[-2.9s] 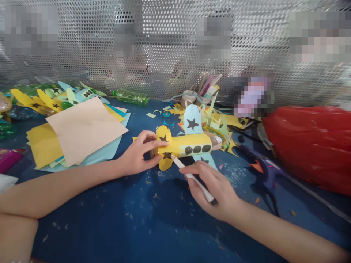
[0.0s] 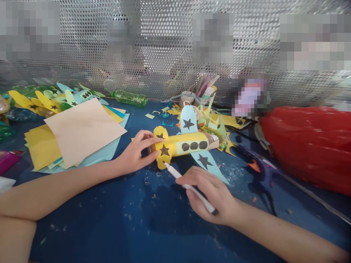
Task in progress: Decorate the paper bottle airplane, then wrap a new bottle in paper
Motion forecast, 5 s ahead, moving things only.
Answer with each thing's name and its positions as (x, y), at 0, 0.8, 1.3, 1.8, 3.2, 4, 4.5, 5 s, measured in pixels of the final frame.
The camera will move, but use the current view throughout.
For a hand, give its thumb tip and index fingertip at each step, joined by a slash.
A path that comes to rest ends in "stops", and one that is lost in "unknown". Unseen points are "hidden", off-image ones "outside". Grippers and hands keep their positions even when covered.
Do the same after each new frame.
yellow paper bottle airplane with blue wings: (186, 144) (192, 145) (181, 143) (171, 136) (165, 141) (147, 134) (148, 143) (150, 140)
white marker pen: (190, 188) (172, 194) (222, 140) (215, 133) (239, 135) (236, 126) (217, 131) (231, 124)
left hand: (157, 152)/(164, 143) (159, 153)/(159, 128) (149, 138)/(146, 123) unknown
right hand: (188, 188)/(178, 184) (175, 214)/(167, 203) (214, 157)/(211, 157) (199, 145)/(197, 135) (213, 166)/(210, 152) (223, 133)/(221, 131) (207, 136)/(204, 136) (226, 127)/(224, 121)

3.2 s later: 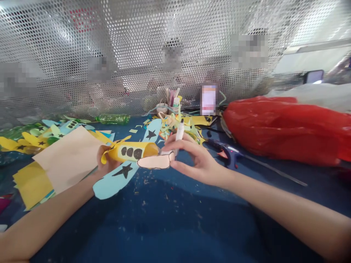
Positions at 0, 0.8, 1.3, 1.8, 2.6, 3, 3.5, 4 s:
yellow paper bottle airplane with blue wings: (133, 153) (120, 150) (130, 157) (131, 154) stops
white marker pen: (179, 137) (187, 129) (183, 134) (195, 125) (216, 124) (215, 127) (202, 135) (175, 152)
right hand: (171, 163)/(164, 153) (180, 136)/(179, 135) (177, 139)/(176, 140) (192, 129)/(190, 124) (209, 130)/(217, 131) (210, 131)/(215, 132) unknown

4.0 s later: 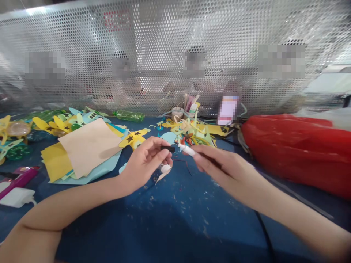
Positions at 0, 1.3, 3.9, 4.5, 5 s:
yellow paper bottle airplane with blue wings: (139, 143) (139, 143) (40, 135) (51, 141) (51, 141)
white marker pen: (194, 153) (196, 170) (231, 146) (229, 144) (229, 144)
black marker cap: (169, 149) (172, 163) (219, 135) stops
green plastic bottle: (129, 115) (129, 115) (129, 115) (130, 117) (150, 120)
left hand: (168, 151)/(169, 148) (176, 166)/(176, 163) (87, 118)/(83, 113) (132, 123)/(135, 112) (154, 123)/(152, 113)
right hand: (193, 156)/(187, 160) (192, 170)/(181, 166) (221, 134)/(225, 136) (194, 143)/(195, 147) (186, 152)/(189, 158)

